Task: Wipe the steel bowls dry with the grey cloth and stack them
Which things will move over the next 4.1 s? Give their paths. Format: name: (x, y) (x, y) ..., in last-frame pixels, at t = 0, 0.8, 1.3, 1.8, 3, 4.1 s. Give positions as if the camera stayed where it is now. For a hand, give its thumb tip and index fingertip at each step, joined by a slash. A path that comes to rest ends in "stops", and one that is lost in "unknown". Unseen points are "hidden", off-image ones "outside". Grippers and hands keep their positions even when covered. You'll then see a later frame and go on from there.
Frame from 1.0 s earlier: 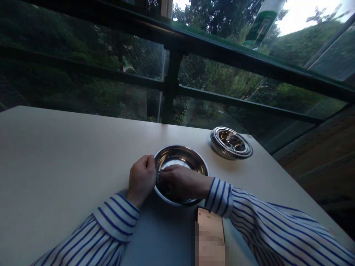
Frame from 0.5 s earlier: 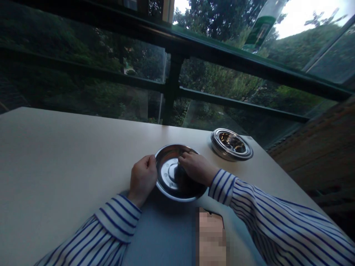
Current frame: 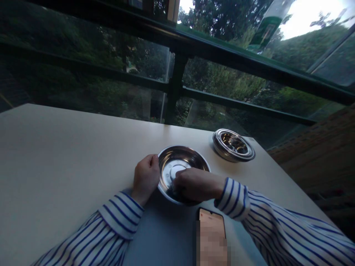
grey cloth: (176, 187) (173, 172) (175, 162) (170, 186) (178, 168) (182, 172)
right hand: (186, 189)/(179, 192) (179, 174)/(173, 177) (178, 164)/(173, 165) (180, 188)/(172, 191) (179, 163)/(175, 162) (183, 168)/(179, 169)

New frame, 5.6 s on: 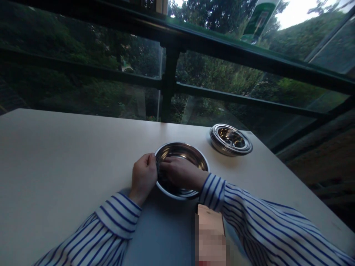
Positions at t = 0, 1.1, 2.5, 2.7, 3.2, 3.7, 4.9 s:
grey cloth: (161, 171) (161, 163) (173, 187) (191, 182) (158, 165) (160, 167) (160, 168)
right hand: (169, 171)/(163, 172) (167, 160)/(164, 160) (177, 188)/(173, 189) (196, 184)/(193, 189) (160, 170)/(156, 167) (164, 168)/(154, 167) (161, 169)/(153, 166)

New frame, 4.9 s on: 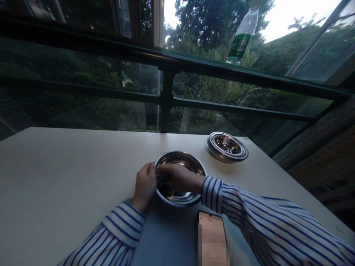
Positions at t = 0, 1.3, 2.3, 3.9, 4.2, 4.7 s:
steel bowl: (181, 179) (179, 174) (177, 174) (177, 172) (178, 174) (179, 176)
grey cloth: (161, 178) (177, 164) hidden (157, 172) (186, 187) (162, 169)
right hand: (163, 179)/(154, 177) (174, 161)/(173, 161) unknown

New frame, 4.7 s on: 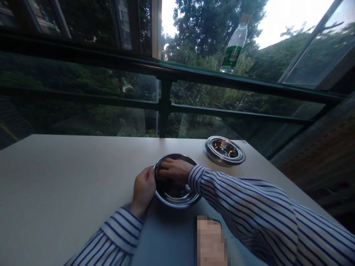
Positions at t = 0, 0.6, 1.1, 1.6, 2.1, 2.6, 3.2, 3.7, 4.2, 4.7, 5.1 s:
grey cloth: (161, 174) (161, 176) (155, 172) (159, 195) (189, 164) (181, 157) (172, 175) (185, 173) (200, 178) (224, 164) (216, 155)
left hand: (155, 168)/(160, 173) (154, 171)/(160, 173) (149, 165)/(157, 175) (155, 169)/(158, 173) (155, 168)/(160, 172) (154, 168)/(159, 172) (151, 169)/(156, 175) (156, 165)/(155, 163) (193, 171)/(190, 162) (208, 151)/(206, 149) (199, 145)/(197, 142)
right hand: (165, 175)/(159, 175) (166, 176)/(163, 174) (154, 175)/(152, 174) (167, 206)/(165, 205) (197, 171)/(186, 169) (184, 166)/(177, 163) (175, 177)/(166, 178) (192, 178)/(183, 169) (218, 178)/(212, 162) (241, 156)/(231, 149) (232, 147)/(224, 143)

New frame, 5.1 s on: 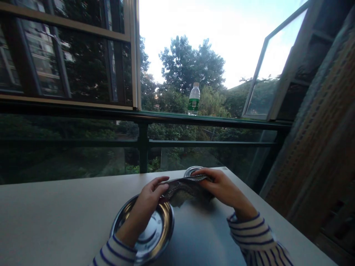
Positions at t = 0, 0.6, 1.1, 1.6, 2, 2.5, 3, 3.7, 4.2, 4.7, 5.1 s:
grey cloth: (186, 191) (180, 203) (173, 200) (178, 204) (173, 205) (161, 186) (179, 219) (169, 194) (180, 220) (174, 216) (178, 205)
left hand: (168, 182)/(170, 178) (173, 185)/(176, 183) (168, 177)/(168, 175) (171, 183)/(162, 166) (164, 180)/(165, 179) (132, 165)/(132, 163) (158, 174)/(158, 171) (168, 189)/(161, 178) (178, 188)/(177, 176) (165, 178)/(166, 179) (153, 170)/(151, 170)
right hand: (198, 182)/(191, 179) (191, 198)/(182, 176) (191, 191)/(186, 171) (191, 187)/(183, 183) (190, 191)/(184, 190) (207, 186)/(203, 189) (177, 199)/(166, 191) (170, 203)/(160, 187) (182, 187)/(175, 181) (191, 184)/(184, 185) (200, 169)/(195, 173)

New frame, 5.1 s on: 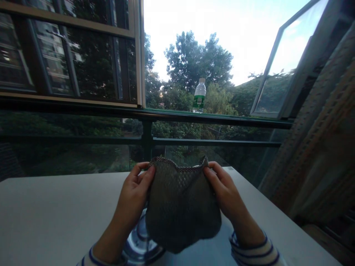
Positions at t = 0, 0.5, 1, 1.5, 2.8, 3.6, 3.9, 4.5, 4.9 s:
steel bowl: (144, 233) (144, 233) (144, 233) (144, 233) (144, 233) (144, 233) (144, 233) (144, 233) (149, 225)
grey cloth: (181, 205) (177, 219) (161, 205) (178, 201) (178, 197) (167, 182) (176, 201) (197, 211) (199, 213)
left hand: (156, 168)/(154, 168) (177, 182)/(176, 179) (154, 167)/(146, 168) (161, 180)/(173, 182) (170, 182)/(168, 173) (162, 172)/(168, 174) (170, 178)/(173, 175) (169, 188)/(168, 184) outside/(165, 252)
right hand: (205, 169)/(199, 173) (183, 186)/(187, 178) (184, 202)/(171, 180) (191, 175)/(185, 170) (196, 176)/(190, 163) (169, 205)/(162, 184) (178, 195)/(179, 169) (199, 193)/(195, 190) (204, 194)/(198, 191)

